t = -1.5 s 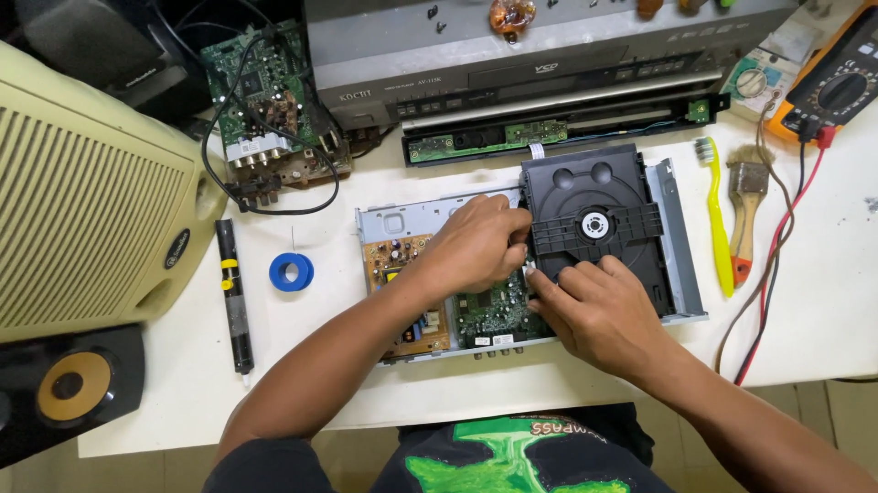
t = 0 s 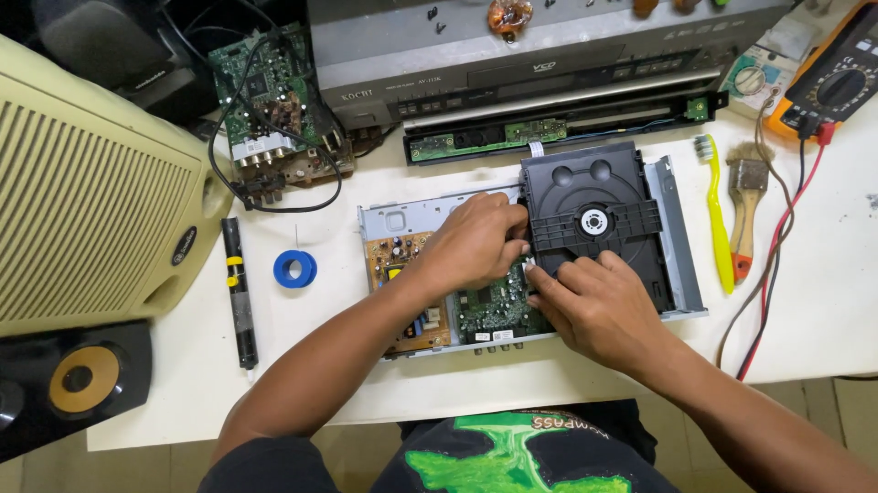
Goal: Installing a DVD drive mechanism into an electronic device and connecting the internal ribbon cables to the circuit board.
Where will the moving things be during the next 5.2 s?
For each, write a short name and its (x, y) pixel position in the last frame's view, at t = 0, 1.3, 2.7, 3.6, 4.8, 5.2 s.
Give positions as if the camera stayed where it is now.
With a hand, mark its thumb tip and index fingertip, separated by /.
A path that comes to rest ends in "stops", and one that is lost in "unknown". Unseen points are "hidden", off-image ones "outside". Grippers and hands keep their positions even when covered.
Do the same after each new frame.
left hand: (522, 244)/(521, 242) (435, 254)/(426, 224) (499, 275)/(512, 251) (500, 286)/(511, 289) stops
right hand: (534, 296)/(530, 274) (652, 269)/(664, 245) (533, 235)/(524, 243) (529, 234)/(516, 235) (513, 246)/(521, 249) (505, 246)/(512, 243)

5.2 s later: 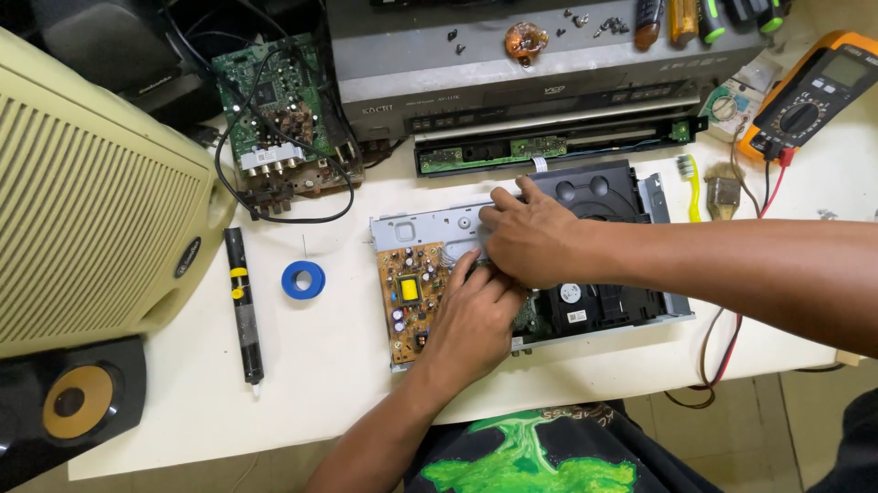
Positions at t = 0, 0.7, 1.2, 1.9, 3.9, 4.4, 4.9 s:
left hand: (511, 298)/(524, 295) (513, 299)/(529, 292) (519, 305)/(537, 293) (578, 316)/(559, 240) unknown
right hand: (514, 256)/(519, 253) (514, 252)/(527, 256) (602, 250)/(605, 224) (629, 257)/(634, 211) (609, 18)/(592, 8) (608, 23)/(603, 23) (623, 3)/(608, 16)

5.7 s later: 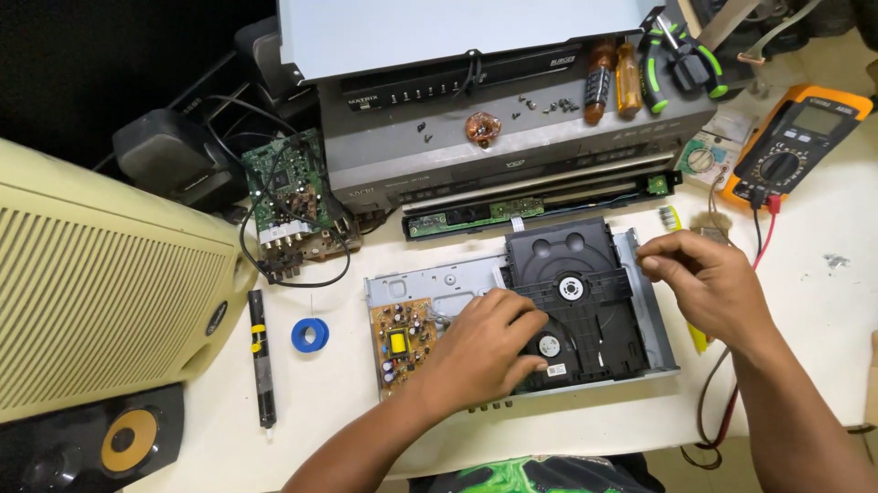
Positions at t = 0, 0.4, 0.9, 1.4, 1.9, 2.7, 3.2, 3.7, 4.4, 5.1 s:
small black screw: (638, 256) (650, 277) (638, 277) (636, 272) (618, 263) (646, 205) (565, 103) hidden hidden hidden
left hand: (545, 366)/(541, 325) (530, 359)/(532, 305) (520, 362)/(530, 307) (520, 363)/(531, 306) (523, 368)/(530, 312) (468, 283)/(457, 237) (410, 147)/(408, 119) (417, 134)/(421, 107) (393, 134)/(418, 130) (475, 226)/(463, 200)
right hand: (649, 262)/(639, 254) (654, 280)/(650, 270) (645, 282)/(640, 270) (643, 277)/(638, 265) (622, 268)/(618, 261) (650, 209)/(646, 204) (581, 87)/(574, 93) (578, 89)/(573, 91) (596, 176)/(595, 176) (484, 235)/(470, 230)

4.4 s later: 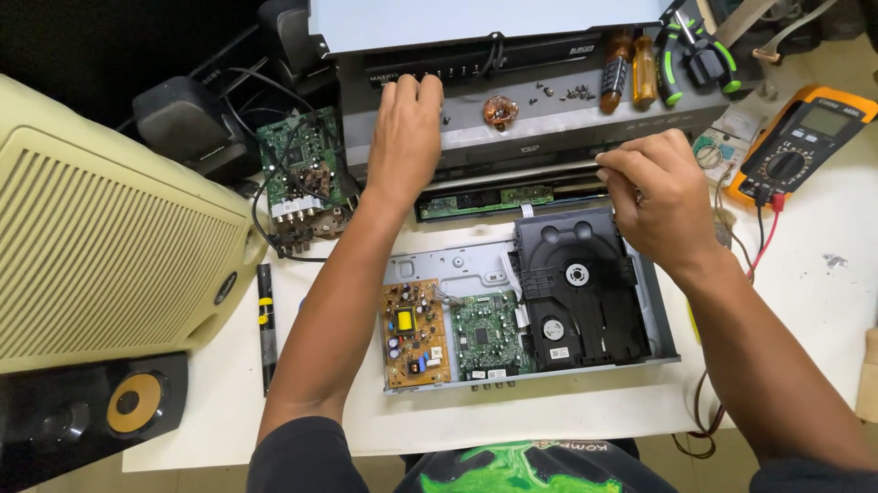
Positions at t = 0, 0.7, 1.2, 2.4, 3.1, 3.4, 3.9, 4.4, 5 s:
left hand: (407, 112)/(432, 110) (484, 203)/(474, 177) (491, 215)/(483, 190) (440, 122)/(436, 100) (437, 128)/(437, 103) (438, 123)/(439, 104) (454, 122)/(453, 95) (457, 107)/(465, 91) (517, 244)/(505, 205)
right hand: (604, 162)/(602, 162) (493, 211)/(480, 205) (506, 215)/(498, 212) (497, 106)/(490, 115) (519, 147)/(514, 149) (530, 156)/(526, 156) (539, 169)/(535, 167) (537, 207)/(530, 201) (527, 238)/(516, 241)

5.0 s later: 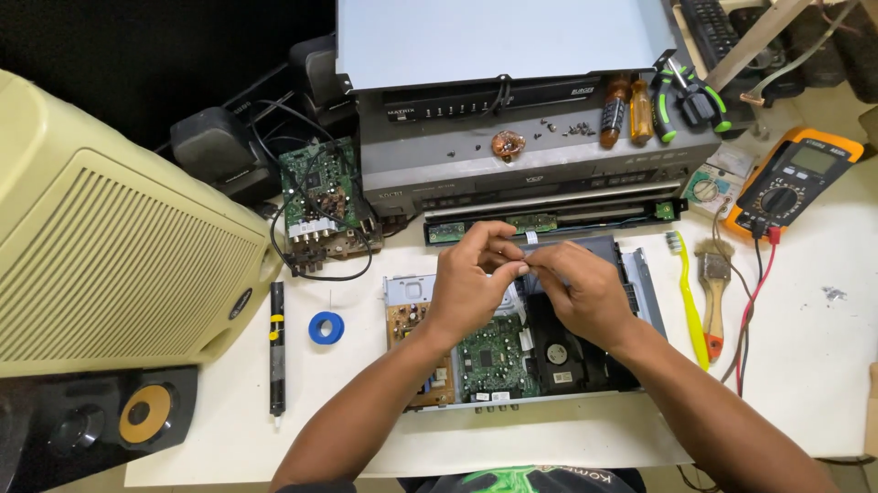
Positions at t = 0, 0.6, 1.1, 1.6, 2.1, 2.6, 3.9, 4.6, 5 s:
black-handled screwdriver: (693, 101) (693, 101) (693, 101) (693, 101) (693, 101) (693, 101) (631, 238) (593, 279) (586, 282)
small black screw: (524, 262) (525, 254) (526, 281) hidden hidden hidden (530, 288) stops
left hand: (525, 267)/(514, 230) (522, 259)/(515, 237) (525, 277)/(527, 270) (519, 285)/(527, 292) (501, 285)/(514, 296) (501, 288)/(521, 292) (530, 290)/(526, 280) (530, 287)/(525, 271) (528, 287)/(523, 273)
right hand: (534, 261)/(524, 264) (534, 252)/(529, 254) (553, 276)/(554, 277) (782, 334)/(800, 333) (832, 358)/(876, 352) (671, 188)/(684, 163) (637, 250)/(657, 226) (595, 282)/(602, 258) (591, 287)/(587, 271)

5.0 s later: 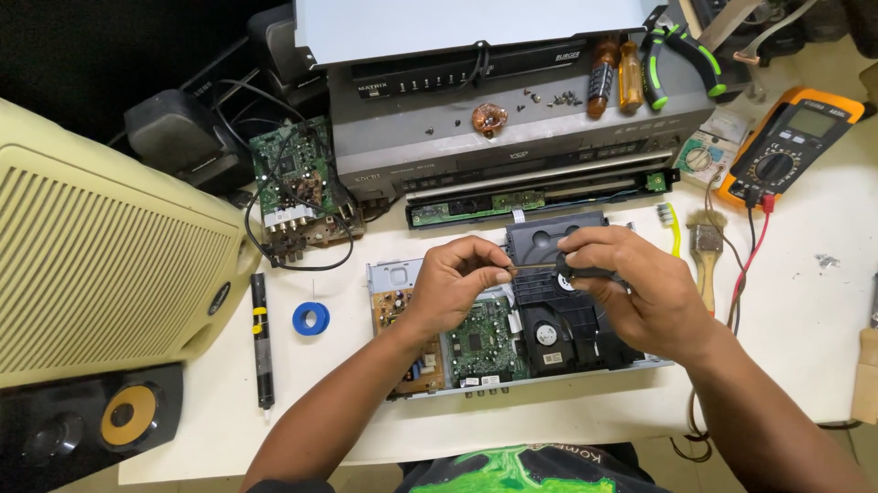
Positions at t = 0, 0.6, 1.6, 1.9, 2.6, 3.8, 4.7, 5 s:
black-handled screwdriver: (571, 267) (537, 258) (511, 258) (515, 261) (515, 258) (501, 251) (495, 253) (494, 254)
small black screw: (513, 270) (508, 263) (495, 258) hidden hidden hidden hidden hidden
left hand: (513, 272)/(507, 258) (506, 268)/(502, 260) (476, 278)/(498, 277) (478, 279)/(500, 271) (484, 279)/(499, 267) (513, 262)/(524, 203) (504, 272)/(522, 222) (501, 264)/(519, 219)
right hand: (576, 272)/(571, 256) (533, 262)/(524, 247) (514, 275)/(504, 258) (520, 275)/(509, 259) (512, 267)/(509, 244) (506, 266)/(511, 244) (501, 266)/(514, 249) (501, 267)/(500, 237)

